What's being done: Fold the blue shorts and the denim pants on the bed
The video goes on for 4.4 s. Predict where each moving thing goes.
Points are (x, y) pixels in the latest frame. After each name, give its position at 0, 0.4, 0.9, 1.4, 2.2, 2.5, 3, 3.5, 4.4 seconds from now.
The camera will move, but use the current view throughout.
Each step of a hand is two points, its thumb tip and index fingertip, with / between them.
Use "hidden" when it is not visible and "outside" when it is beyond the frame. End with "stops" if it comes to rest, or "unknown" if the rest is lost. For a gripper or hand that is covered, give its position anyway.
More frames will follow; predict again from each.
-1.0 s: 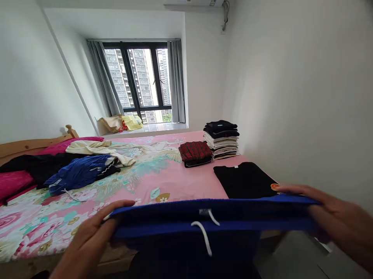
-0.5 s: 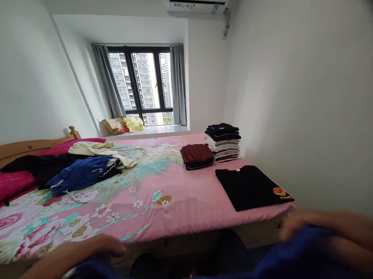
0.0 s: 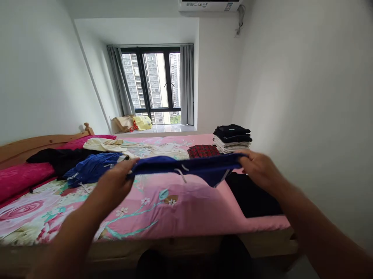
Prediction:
blue shorts with white stripes: (189, 167) (187, 204) (188, 204) (184, 205) (215, 239) (228, 242) (234, 252) (238, 253) (231, 255)
left hand: (132, 174)/(139, 157) (154, 255)/(162, 229) (158, 251)/(150, 234) (149, 243)/(163, 232) (163, 196)/(164, 212) (172, 199)/(171, 217) (179, 210)/(182, 218) (174, 218)/(181, 217) (172, 231)/(179, 225)
right hand: (240, 156)/(231, 154) (226, 235)/(223, 217) (228, 238)/(227, 219) (227, 231)/(215, 225) (265, 194)/(254, 191) (273, 199)/(261, 197) (273, 208)/(264, 206) (278, 209)/(264, 204) (270, 210)/(253, 203)

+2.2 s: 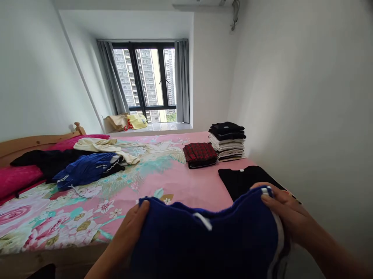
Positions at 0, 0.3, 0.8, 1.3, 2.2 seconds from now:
blue shorts with white stripes: (207, 240) (220, 243) (225, 253) (230, 253) (223, 256)
left hand: (155, 198)/(156, 214) (163, 201)/(164, 219) (171, 213)/(175, 220) (166, 221)/(174, 219) (163, 235)/(172, 227)
right hand: (257, 194)/(247, 190) (265, 198)/(253, 196) (265, 208)/(256, 205) (269, 208)/(256, 203) (261, 210)/(245, 202)

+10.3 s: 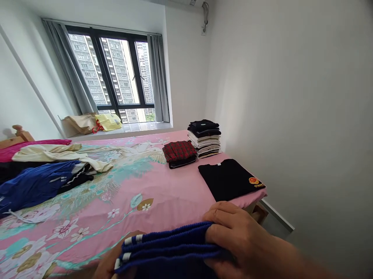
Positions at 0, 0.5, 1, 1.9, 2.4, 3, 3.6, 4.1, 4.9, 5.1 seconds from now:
blue shorts with white stripes: (172, 252) (205, 259) (194, 255) (221, 234) (252, 252) (203, 229) (161, 214) (162, 214) (165, 211) (164, 210)
right hand: (213, 256)/(212, 252) (221, 258)/(200, 231) (201, 257)/(194, 239) (230, 204)/(223, 183) unknown

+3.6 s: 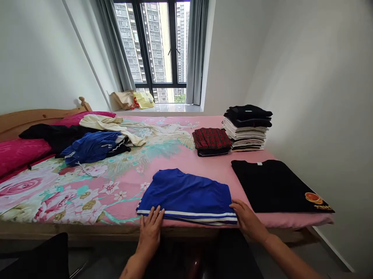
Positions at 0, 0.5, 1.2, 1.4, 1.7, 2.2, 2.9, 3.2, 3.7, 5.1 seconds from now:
blue shorts with white stripes: (188, 198) (188, 198) (191, 195) (190, 195) (190, 196) (177, 194) (165, 196) (171, 194) (172, 195) (179, 262)
left hand: (154, 224)/(165, 209) (157, 212)/(157, 202) (173, 179)/(170, 172) (177, 180)/(175, 172) (207, 192)/(203, 181) unknown
right hand: (238, 211)/(230, 205) (225, 195)/(230, 205) (226, 196)/(224, 196) (227, 196)/(224, 195) (232, 200)/(227, 196) (200, 181)/(203, 174) (177, 189)/(178, 185) (173, 233)/(170, 209) (190, 215)/(191, 209) (221, 260)/(209, 222)

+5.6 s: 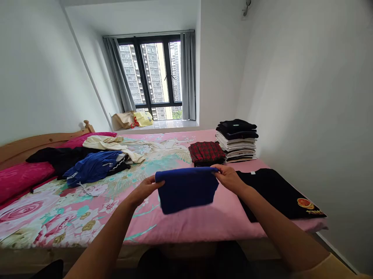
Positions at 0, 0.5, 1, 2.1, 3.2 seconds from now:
blue shorts with white stripes: (186, 188) (192, 217) (193, 217) (192, 211) (207, 147)
left hand: (165, 181)/(168, 179) (165, 240)/(172, 228) (188, 206)/(186, 193) (180, 203)/(176, 199) (198, 142)/(193, 138)
right hand: (213, 173)/(208, 172) (226, 233)/(215, 228) (221, 201)/(220, 195) (205, 199)/(204, 192) (212, 138)/(214, 133)

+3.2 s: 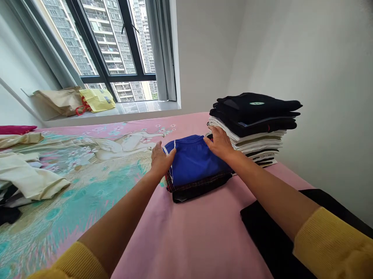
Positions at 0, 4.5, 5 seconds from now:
left hand: (175, 148)/(165, 140) outside outside

